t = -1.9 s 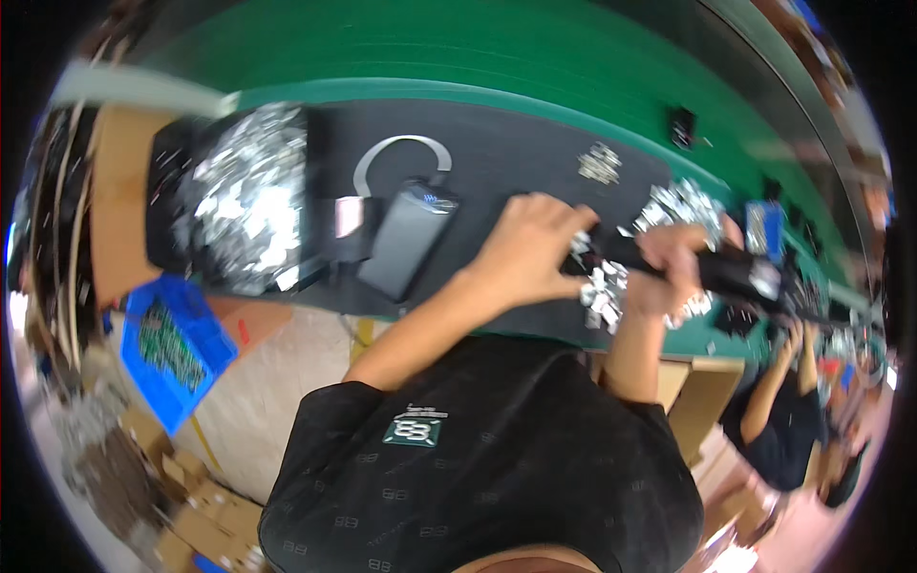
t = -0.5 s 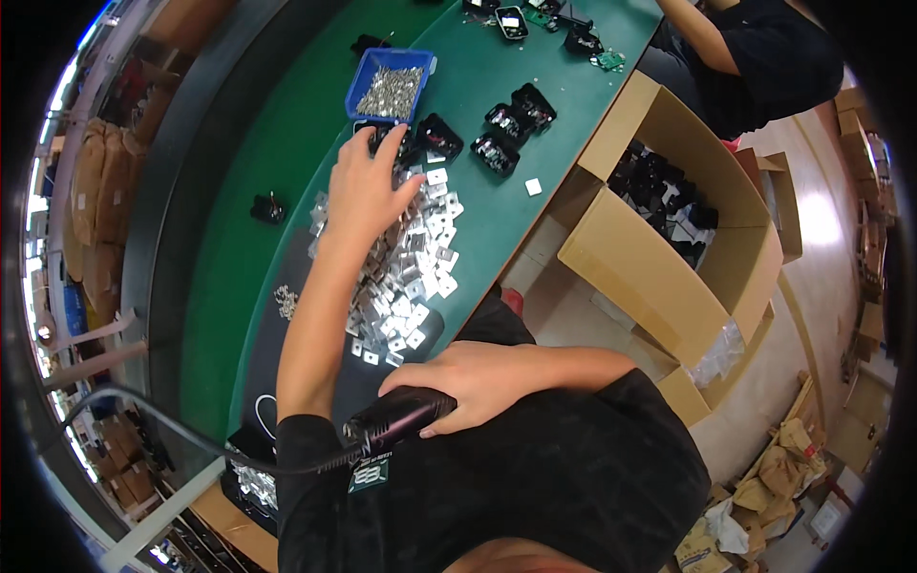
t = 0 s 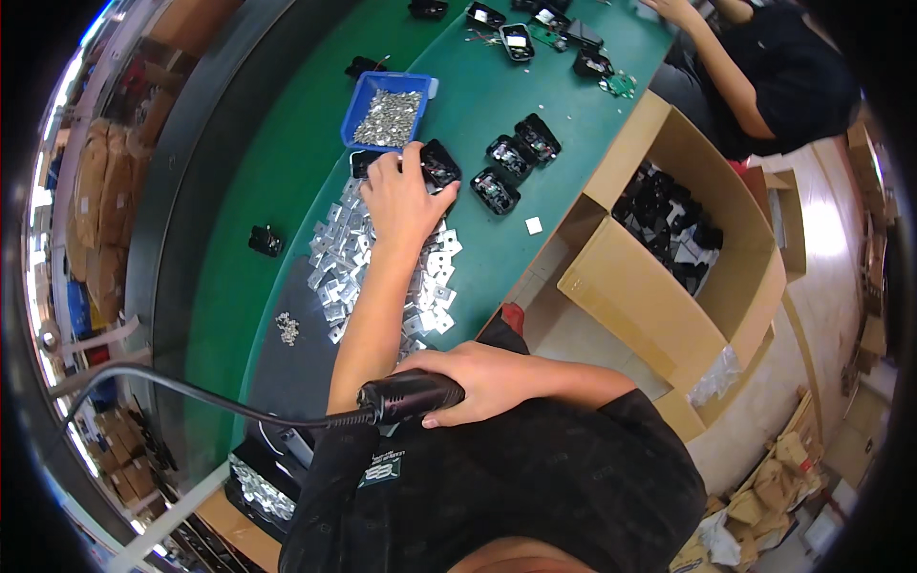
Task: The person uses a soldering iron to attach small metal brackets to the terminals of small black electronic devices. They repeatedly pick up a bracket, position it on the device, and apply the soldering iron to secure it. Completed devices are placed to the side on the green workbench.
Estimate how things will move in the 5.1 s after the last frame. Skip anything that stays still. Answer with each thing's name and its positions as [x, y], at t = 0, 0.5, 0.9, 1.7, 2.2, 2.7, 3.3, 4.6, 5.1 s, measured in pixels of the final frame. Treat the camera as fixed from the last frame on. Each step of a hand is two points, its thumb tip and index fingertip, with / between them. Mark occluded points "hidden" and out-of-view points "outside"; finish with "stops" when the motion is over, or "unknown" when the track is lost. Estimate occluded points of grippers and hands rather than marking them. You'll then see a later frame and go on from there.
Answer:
black corded electric screwdriver: [413, 395] [459, 317] [317, 324] [273, 332] [295, 315] [212, 298] [227, 316] [254, 356] [251, 364]
small black electronic device: [437, 165] [302, 326] [307, 383] [281, 389] stops
small black electronic device: [397, 165] [281, 341] [297, 393] [284, 414] stops
small silver metal bracket: hidden hidden hidden hidden [332, 328] [289, 421] [304, 391] hidden hidden
left hand: [456, 187]/[419, 146] [335, 339]/[282, 315] [342, 402]/[296, 371] [328, 365]/[317, 352] [337, 345]/[328, 332] [285, 428]/[282, 422] [304, 398]/[294, 396] [331, 383]/[320, 379] [329, 390]/[306, 381]
right hand: [435, 423]/[402, 377] [436, 374]/[418, 304] [299, 342]/[300, 258] [279, 353]/[251, 282] [291, 346]/[261, 252] [198, 319]/[193, 268] [203, 318]/[193, 287] [243, 377]/[217, 327] [241, 382]/[217, 335]

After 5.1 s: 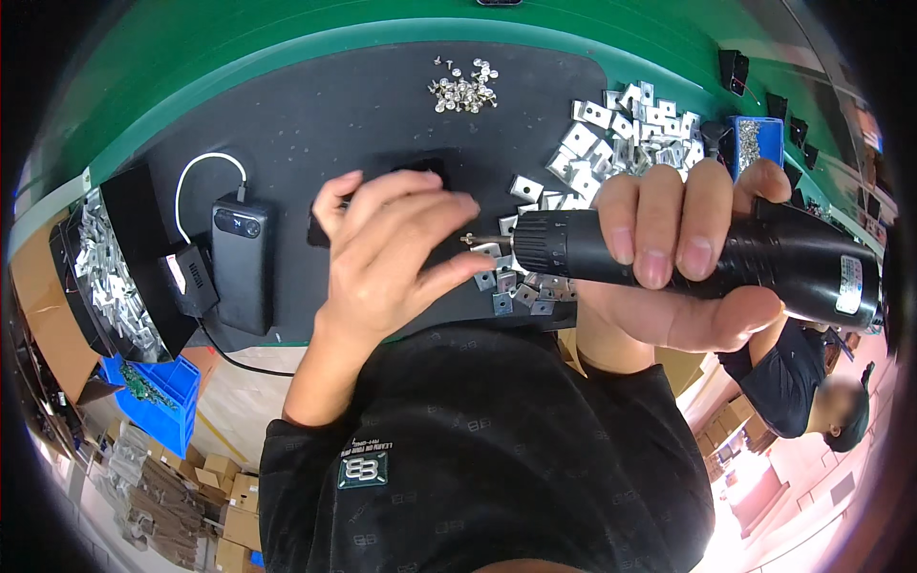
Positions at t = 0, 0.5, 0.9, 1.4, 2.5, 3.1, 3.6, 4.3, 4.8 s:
black corded electric screwdriver: [702, 255] [654, 205] [631, 192] [623, 243] [713, 248] [748, 257] [764, 287] [748, 248] [683, 116]
small black electronic device: [423, 172] [432, 197] [427, 197] [431, 190] hidden hidden hidden hidden hidden
small black electronic device: [321, 225] [321, 225] [321, 225] [321, 225] [321, 225] [437, 184] [440, 179] stops
small silver metal bracket: hidden hidden hidden hidden hidden hidden hidden [449, 98] [391, 192]
left hand: [480, 259]/[461, 212] [432, 232]/[434, 141] [437, 226]/[439, 142] [439, 223]/[445, 142] [221, 267]/[178, 223] [388, 194]/[437, 153] [555, 126]/[575, 92] [434, 112]/[433, 91] [378, 201]/[368, 189]
right hand: [767, 364]/[786, 179] [581, 187]/[681, 84] [536, 166]/[641, 92] [485, 235]/[589, 127] [706, 252]/[744, 179] [746, 252]/[782, 201] [756, 289]/[793, 238] [746, 242]/[780, 185] [619, 74]/[675, 25]

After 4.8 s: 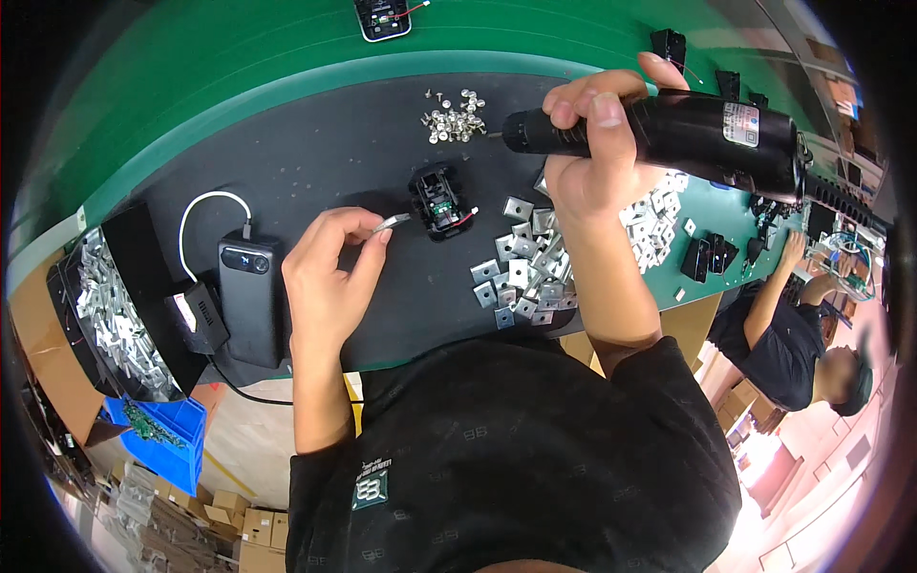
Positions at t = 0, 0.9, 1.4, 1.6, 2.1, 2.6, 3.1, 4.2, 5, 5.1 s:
black corded electric screwdriver: [659, 132] [707, 213] [714, 228] [714, 236] [715, 257] [706, 251] [692, 242] [630, 184] [658, 210] [646, 215]
small black electronic device: [440, 201] [439, 202] [440, 201] [438, 203] [437, 176] [437, 176] [437, 176] [444, 211] [104, 328] [71, 365]
small silver metal bracket: [391, 222] [429, 191] [441, 187] [439, 189] hidden hidden hidden [445, 197] [106, 324] hidden
left hand: [379, 231]/[369, 221] [424, 202]/[420, 172] [430, 194]/[431, 160] [431, 195]/[429, 159] [482, 241]/[483, 207] [475, 237]/[475, 225] [476, 248]/[466, 199] [462, 239]/[453, 161] [142, 323]/[84, 313] [79, 351]/[50, 365]
right hand: [601, 100]/[648, 47] [717, 221]/[747, 135] [745, 265]/[768, 161] [748, 277]/[772, 172] [766, 313]/[795, 211] [751, 301]/[782, 195] [726, 297]/[769, 184] [564, 182]/[629, 108] [691, 216]/[696, 148] [669, 216]/[674, 148]

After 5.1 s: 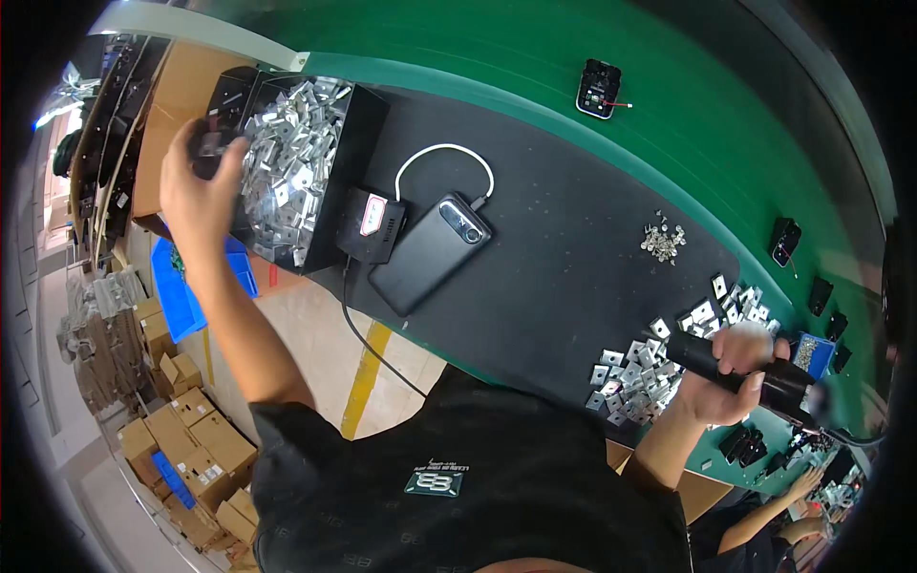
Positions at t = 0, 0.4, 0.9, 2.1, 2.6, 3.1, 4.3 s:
black corded electric screwdriver: [745, 372] [753, 382] [766, 454] [788, 325] [793, 367] [788, 313] [777, 422]
small black electronic device: [599, 89] [599, 89] [614, 110] [619, 283] [619, 283] [609, 289] [634, 285]
small silver metal bracket: hidden hidden hidden [613, 302] [612, 283] [610, 278] [636, 289]
left hand: [234, 146]/[190, 125] [392, 74]/[396, 26] [607, 137]/[641, 87] [595, 305]/[602, 291] [593, 281]/[601, 270] [600, 278]/[624, 256] [639, 357]/[652, 343]
right hand: [758, 379]/[780, 339] [749, 392]/[786, 324] [772, 478]/[807, 424] [772, 300]/[798, 267] [795, 372]/[827, 319] [770, 291]/[793, 259] [786, 484]/[828, 411]

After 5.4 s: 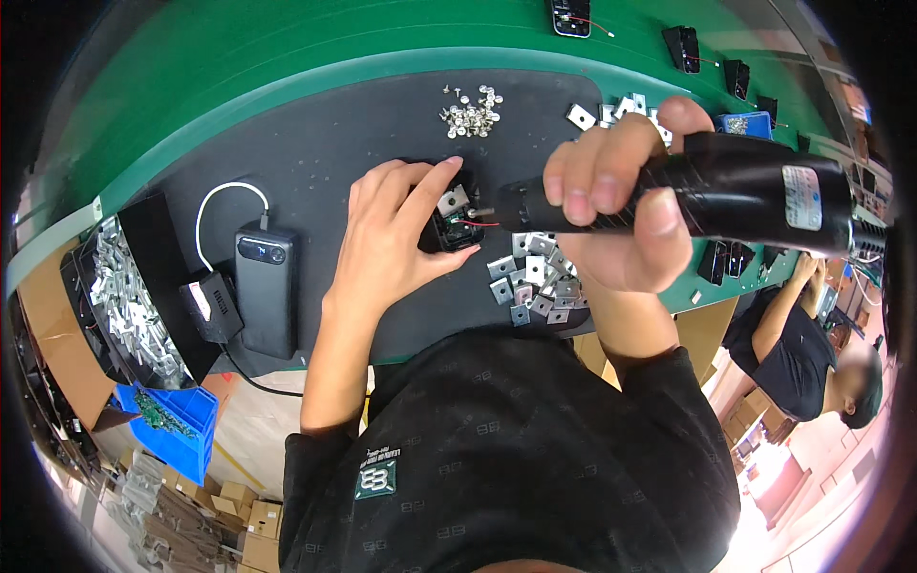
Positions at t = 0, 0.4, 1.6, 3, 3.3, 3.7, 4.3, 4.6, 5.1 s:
black corded electric screwdriver: [685, 192] [649, 155] [642, 158] [718, 221] [751, 239] [786, 316] [617, 279] [573, 260] [568, 282]
small black electronic device: [453, 211] [453, 207] hidden [108, 312] hidden hidden hidden hidden hidden
bunch of three black electronic devices: [725, 259] [725, 259] [725, 259] [725, 259] [725, 259] [725, 259] [725, 259] [716, 252] [748, 283]
small silver metal bracket: [453, 201] [453, 201] [453, 201] [104, 314] hidden hidden hidden hidden hidden
right hand: [675, 214]/[672, 77] [630, 154]/[629, 59] [635, 155]/[637, 68] [767, 227]/[764, 153] [776, 245]/[781, 188] [788, 317]/[803, 263] [736, 282]/[775, 253] [703, 256]/[730, 234] [742, 290]/[752, 245]

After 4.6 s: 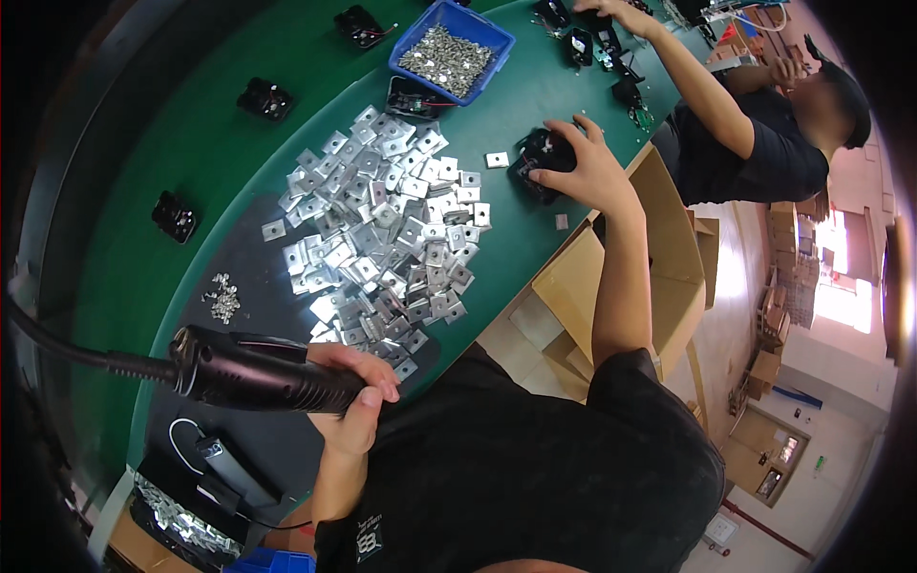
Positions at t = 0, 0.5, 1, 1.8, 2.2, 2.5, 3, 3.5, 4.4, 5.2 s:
black corded electric screwdriver: [272, 378] [348, 361] [349, 445] [337, 404] [368, 397] [350, 428] [282, 448] [303, 406] [391, 406] [255, 316]
bunch of three black electronic devices: [545, 160] [559, 174] [187, 391] [194, 410] stops
small black electronic device: [413, 99] [413, 99] [413, 99] [377, 101] [355, 104] [249, 405] [256, 421] [265, 437] stops
pile of silver metal brackets: [381, 236] [381, 236] [381, 236] [381, 236] [381, 236] [381, 236] [372, 241] [341, 248] [336, 256] [266, 348]
left hand: [375, 391]/[345, 351] [405, 411]/[383, 371] [379, 495]/[336, 451] [374, 457]/[351, 410] [393, 456]/[372, 407] [386, 475]/[364, 433] [335, 476]/[313, 420] [339, 460]/[320, 384] [386, 341]/[352, 297] [339, 368]/[332, 357]
right hand: [537, 177]/[552, 126] [558, 187]/[544, 125] [208, 401]/[172, 383] [313, 152]/[307, 101] [369, 105]/[364, 75] [278, 421]/[260, 415] [343, 397]/[306, 373] [356, 381]/[305, 350] [429, 444]/[343, 368] [243, 349]/[203, 231]

